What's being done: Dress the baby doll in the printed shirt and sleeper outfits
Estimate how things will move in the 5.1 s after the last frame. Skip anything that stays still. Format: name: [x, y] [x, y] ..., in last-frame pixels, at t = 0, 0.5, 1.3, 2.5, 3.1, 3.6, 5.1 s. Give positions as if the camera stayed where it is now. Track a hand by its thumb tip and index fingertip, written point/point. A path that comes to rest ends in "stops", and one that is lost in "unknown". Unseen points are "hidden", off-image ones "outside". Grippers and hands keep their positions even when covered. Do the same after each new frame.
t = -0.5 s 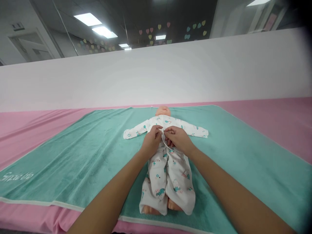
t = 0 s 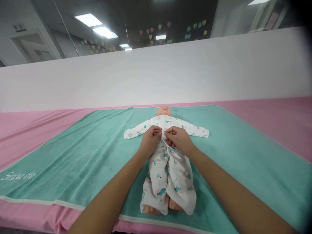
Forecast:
left hand: [161, 133]/[162, 131] [161, 135]/[162, 134] [161, 135]/[162, 137] [161, 135]/[162, 136] [160, 134]/[161, 134] [160, 134]/[163, 133] [154, 147]/[157, 150]
right hand: [166, 134]/[166, 135] [166, 134]/[165, 135] [166, 136]/[165, 136] [166, 137]/[165, 135] [168, 137]/[165, 137] [166, 132]/[168, 137] [174, 150]/[177, 155]

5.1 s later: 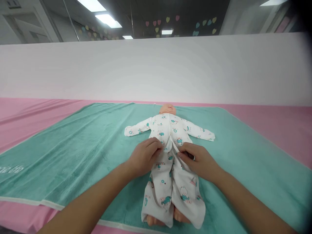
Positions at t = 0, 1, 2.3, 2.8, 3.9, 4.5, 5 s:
white printed baby pants: [173, 187] [171, 184] [171, 187] [172, 175] [172, 179] [170, 186] [172, 185]
left hand: [160, 148]/[162, 152] [153, 162]/[147, 165] outside [189, 223]/[196, 209] [185, 230]/[193, 215] outside [150, 189]/[157, 180]
right hand: [180, 153]/[184, 159] [187, 171]/[203, 175] outside [210, 228]/[200, 220] outside outside outside

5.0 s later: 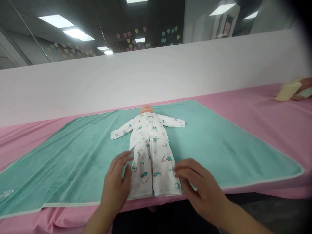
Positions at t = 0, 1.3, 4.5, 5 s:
left hand: [129, 164]/[134, 157] [110, 133]/[114, 131] unknown
right hand: [184, 179]/[175, 178] [182, 119]/[183, 119] [194, 125]/[191, 118] [180, 168]/[173, 138]

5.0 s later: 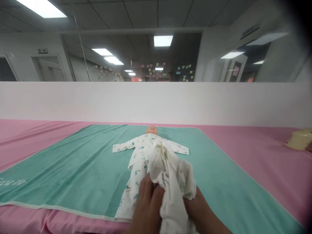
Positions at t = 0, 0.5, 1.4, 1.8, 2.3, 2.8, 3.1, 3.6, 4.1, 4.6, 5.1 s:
crumpled off-white baby sleeper: [172, 181] [191, 176] [215, 171] stops
left hand: [165, 200]/[163, 175] [143, 160]/[147, 154] [138, 158]/[141, 154] [139, 158]/[142, 155] [144, 135]/[145, 130] [147, 138]/[151, 134] [147, 138]/[151, 134] [147, 138]/[152, 135] [145, 147]/[148, 142] [143, 147]/[146, 140] [144, 147]/[146, 141]

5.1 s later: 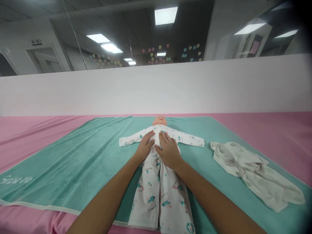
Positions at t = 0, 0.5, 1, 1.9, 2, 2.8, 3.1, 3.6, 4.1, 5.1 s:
left hand: [154, 140]/[156, 133] [155, 140]/[157, 133] [156, 141]/[158, 134] [154, 141]/[158, 132] [154, 141]/[159, 132] [154, 140]/[159, 133] [153, 141]/[159, 133] [153, 141]/[161, 136] [154, 141]/[161, 136] [159, 133]/[159, 134]
right hand: [157, 145]/[159, 134] [157, 145]/[156, 135] [159, 143]/[159, 135] [159, 145]/[157, 136] [159, 145]/[157, 136] [160, 145]/[156, 137] [160, 144]/[156, 137] [160, 145]/[155, 137] [159, 143]/[156, 137] [164, 141]/[161, 134]

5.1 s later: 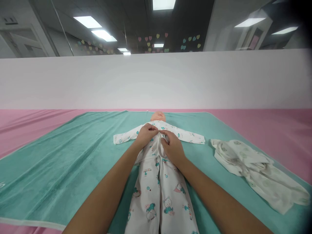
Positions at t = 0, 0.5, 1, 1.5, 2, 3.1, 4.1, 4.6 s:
right hand: [164, 139]/[160, 131] [161, 140]/[156, 131] [160, 141]/[154, 132] [162, 140]/[158, 134] [160, 141]/[157, 133] [159, 130]/[158, 130] [161, 132]/[158, 132] [162, 130]/[162, 130]

